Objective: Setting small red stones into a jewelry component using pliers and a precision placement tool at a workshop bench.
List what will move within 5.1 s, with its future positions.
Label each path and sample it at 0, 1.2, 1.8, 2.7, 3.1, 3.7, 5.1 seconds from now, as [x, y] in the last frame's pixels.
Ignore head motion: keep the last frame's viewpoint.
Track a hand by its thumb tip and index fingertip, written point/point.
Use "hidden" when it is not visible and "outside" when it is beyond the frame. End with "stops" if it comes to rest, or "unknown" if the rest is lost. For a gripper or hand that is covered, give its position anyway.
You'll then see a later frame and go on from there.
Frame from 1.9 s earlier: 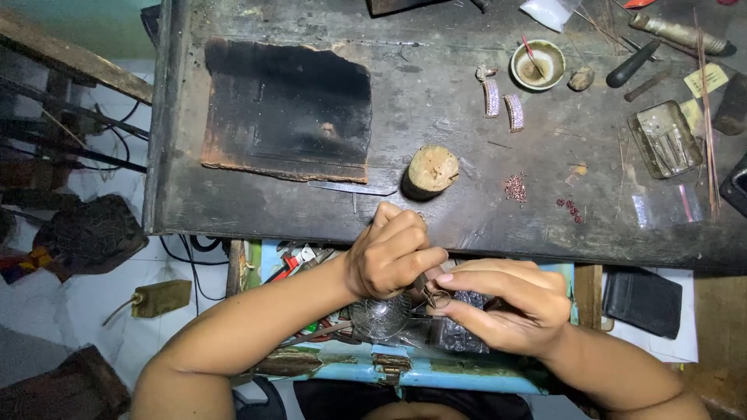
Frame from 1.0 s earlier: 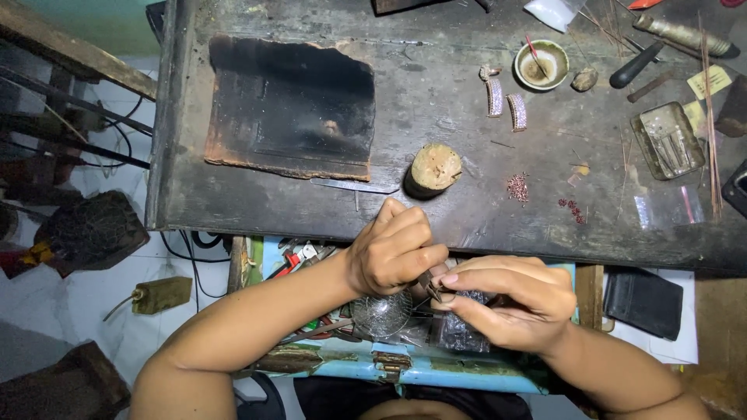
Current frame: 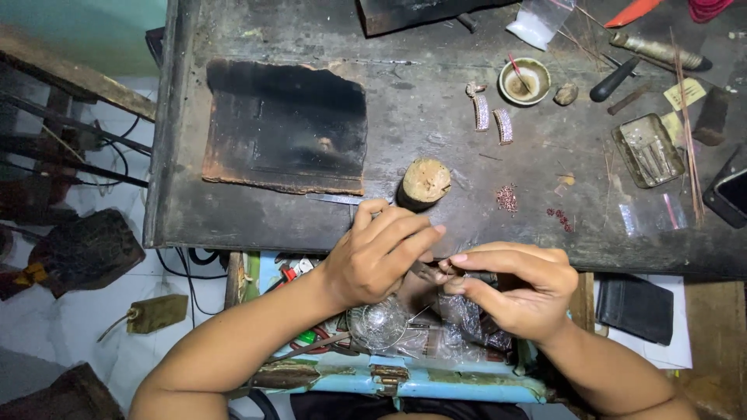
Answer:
red-handled pliers: [419, 270] [392, 317] [388, 310] [381, 235] stops
small thin wire ring: [449, 274] [437, 285] [436, 285] [443, 242] [441, 246] hidden hidden
left hand: [431, 253]/[439, 232] [411, 298]/[427, 283] [413, 294]/[424, 278] [393, 233]/[416, 230] [392, 232]/[421, 232] [387, 233]/[424, 237] [390, 234]/[432, 237]
right hand: [453, 278]/[457, 263] [447, 285]/[447, 282] [443, 286]/[447, 279] [445, 243]/[452, 229] [444, 253]/[447, 228] [439, 277]/[451, 237] [433, 287]/[456, 246]

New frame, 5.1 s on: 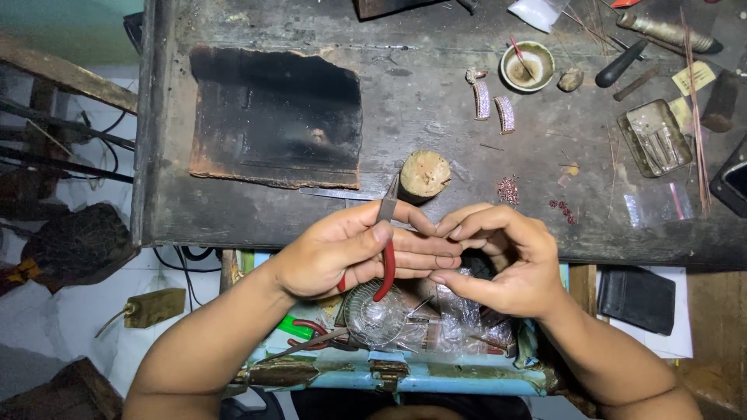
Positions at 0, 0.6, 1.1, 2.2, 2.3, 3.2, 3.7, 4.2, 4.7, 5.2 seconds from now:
right hand: [435, 282]/[459, 240] [432, 275]/[453, 256] [437, 278]/[463, 234] [432, 272]/[447, 240] [435, 267]/[441, 245] [440, 262]/[448, 232] [433, 263]/[449, 240] [431, 263]/[442, 241] [432, 271]/[452, 226] [437, 262]/[450, 227]

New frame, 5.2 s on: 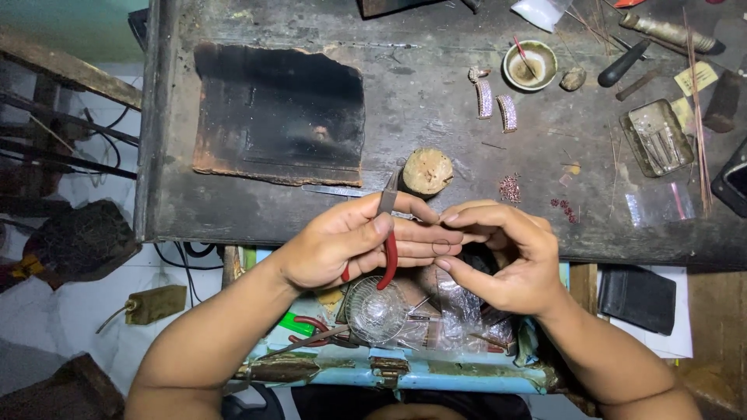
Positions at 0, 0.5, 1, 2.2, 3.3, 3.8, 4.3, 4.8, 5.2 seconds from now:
red-handled pliers: [382, 225] [383, 227] [387, 230] [421, 265] [425, 278] stops
small thin wire ring: [441, 247] [443, 248] [457, 239] [450, 257] [444, 274] stops
left hand: [392, 224]/[436, 220] [391, 226]/[438, 217] [413, 237]/[435, 210] [427, 267]/[435, 278] [435, 285]/[426, 294] [432, 286]/[422, 294] [431, 285]/[426, 289] stops
right hand: [439, 258]/[452, 224] [437, 258]/[448, 232] [455, 244]/[462, 233] [458, 271]/[464, 240] [454, 268]/[455, 268] [457, 270]/[452, 270] [451, 284]/[457, 265] stops

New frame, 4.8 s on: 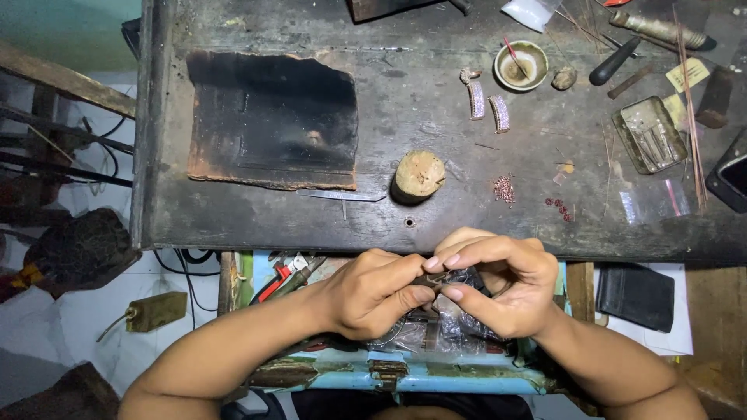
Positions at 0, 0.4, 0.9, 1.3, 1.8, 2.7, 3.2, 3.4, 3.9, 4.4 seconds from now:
small thin wire ring: [435, 279] [435, 277] [439, 280] [439, 279] [440, 277] [440, 275] [440, 274] [441, 273] [452, 273] [456, 264]
right hand: [444, 287]/[450, 268] [442, 286]/[450, 268] [450, 271]/[448, 272] [450, 272]/[450, 274] [451, 272]/[451, 273] [450, 269]/[450, 271] [450, 266]/[451, 268] [451, 266]/[450, 268] [439, 288]/[452, 259] [448, 274]/[456, 256]

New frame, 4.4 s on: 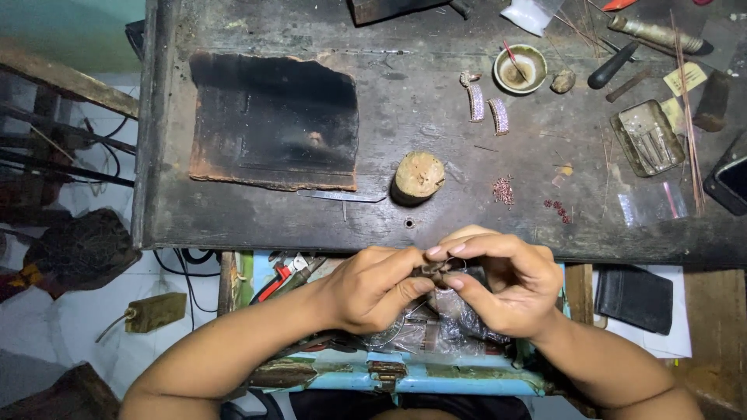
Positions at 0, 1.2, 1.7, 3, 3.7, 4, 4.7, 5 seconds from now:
red-handled pliers: [420, 272] [386, 253] [396, 256] [416, 281] [418, 286] [418, 286] [420, 290] [420, 292]
small thin wire ring: [455, 265] [439, 246] [447, 248] [434, 275] [438, 284] [438, 284] [440, 288] [440, 290]
left hand: [424, 277]/[419, 285] [388, 241]/[415, 262] [404, 258]/[429, 272] [424, 288]/[417, 297] [426, 293]/[408, 304] [426, 292]/[407, 303] [427, 297]/[412, 306] [427, 300]/[416, 307]
right hand: [448, 275]/[455, 257] [439, 257]/[448, 223] [438, 258]/[449, 242] [441, 271]/[446, 262] [447, 276]/[447, 278] [445, 277]/[447, 279] [449, 283]/[454, 283] [448, 285]/[453, 290]

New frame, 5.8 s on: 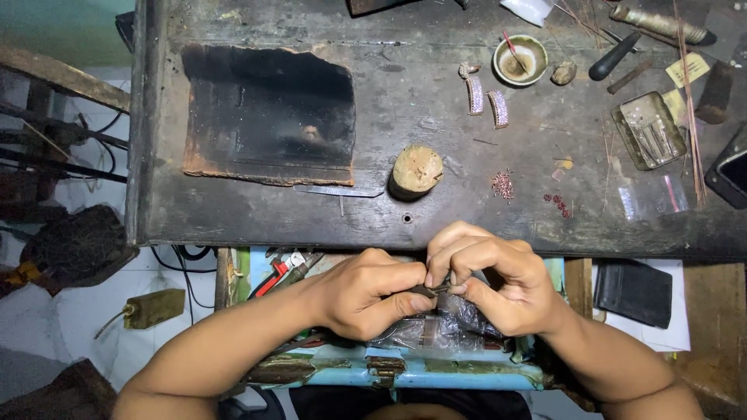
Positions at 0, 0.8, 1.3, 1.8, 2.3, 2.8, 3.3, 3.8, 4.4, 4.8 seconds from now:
right hand: [448, 282]/[454, 290] [442, 299]/[446, 274] [442, 298]/[449, 273] [440, 291]/[450, 271] [448, 281]/[453, 274] [450, 282]/[454, 283] stops

